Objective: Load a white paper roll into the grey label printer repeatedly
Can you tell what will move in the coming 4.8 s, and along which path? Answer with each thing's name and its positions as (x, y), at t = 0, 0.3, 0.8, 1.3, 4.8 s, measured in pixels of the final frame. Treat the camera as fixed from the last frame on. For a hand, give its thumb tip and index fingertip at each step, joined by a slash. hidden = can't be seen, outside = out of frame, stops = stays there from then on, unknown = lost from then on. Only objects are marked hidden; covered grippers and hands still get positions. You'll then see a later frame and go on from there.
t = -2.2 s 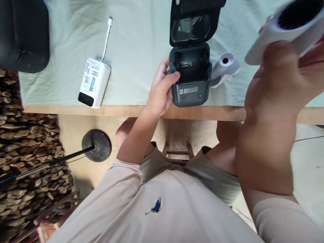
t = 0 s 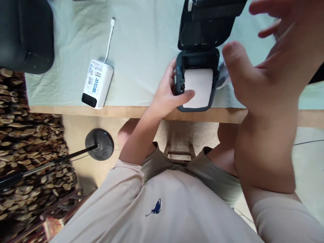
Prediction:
white paper roll with wide black core: (198, 82) (198, 83) (194, 103) (194, 103) (275, 53)
left hand: (193, 92)/(185, 54) (193, 91)/(185, 55) (189, 84)/(188, 58) (189, 85)/(188, 59) (185, 73)/(189, 50)
right hand: (242, 54)/outside (229, 65)/(227, 33) (209, 95)/(219, 48) (206, 97)/(214, 50) (283, 66)/(296, 16)

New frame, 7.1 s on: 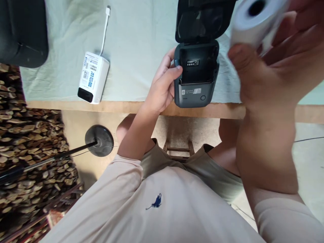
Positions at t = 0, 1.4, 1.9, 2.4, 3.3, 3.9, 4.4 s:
white paper roll with narrow core: (256, 22) (194, 77) (198, 79) (198, 82) (195, 96) (198, 93) (199, 92)
left hand: (183, 66)/(184, 45) (191, 79)/(186, 44) (191, 92)/(174, 37) (186, 87)/(173, 36) (167, 71)/(182, 42) (174, 81)/(181, 41) (177, 74)/(180, 41)
right hand: (240, 58)/outside (198, 94)/(195, 88) (230, 60)/(225, 52) (229, 49)/outside (207, 82)/(212, 38) unknown

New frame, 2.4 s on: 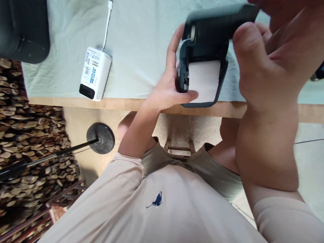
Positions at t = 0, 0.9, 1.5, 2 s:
white paper roll with narrow core: (204, 78) (200, 93) (203, 90) (204, 89)
left hand: (191, 83)/(178, 29) (171, 67)/(188, 36) (178, 78)/(187, 34) (181, 71)/(185, 36)
right hand: (240, 42)/outside (214, 78)/(220, 31) unknown

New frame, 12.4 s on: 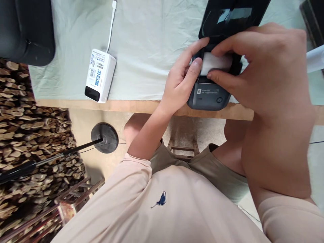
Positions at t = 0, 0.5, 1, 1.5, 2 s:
grey label printer: (210, 80) (210, 79) (217, 73) stops
white paper roll with wide black core: (217, 63) (217, 71) (217, 76) (216, 78) (213, 96)
left hand: (199, 66)/(209, 42) (196, 60)/(205, 36) (200, 87)/(193, 39) (189, 77)/(183, 45) (184, 63)/(184, 35)
right hand: (215, 75)/(216, 55) (223, 75)/(215, 76) (312, 15)/(280, 21) (271, 34)/outside (225, 77)/(231, 34)

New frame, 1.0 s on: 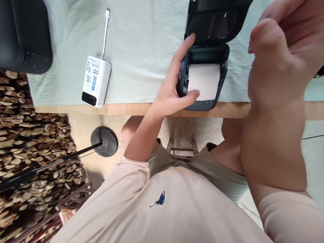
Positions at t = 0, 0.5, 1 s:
white paper roll with wide black core: (204, 78) (204, 80) (202, 97)
left hand: (189, 89)/(179, 46) (179, 80)/(172, 51) (172, 68)/(171, 42)
right hand: (273, 25)/(252, 28) (242, 41)/(240, 5) (210, 79)/(213, 40)

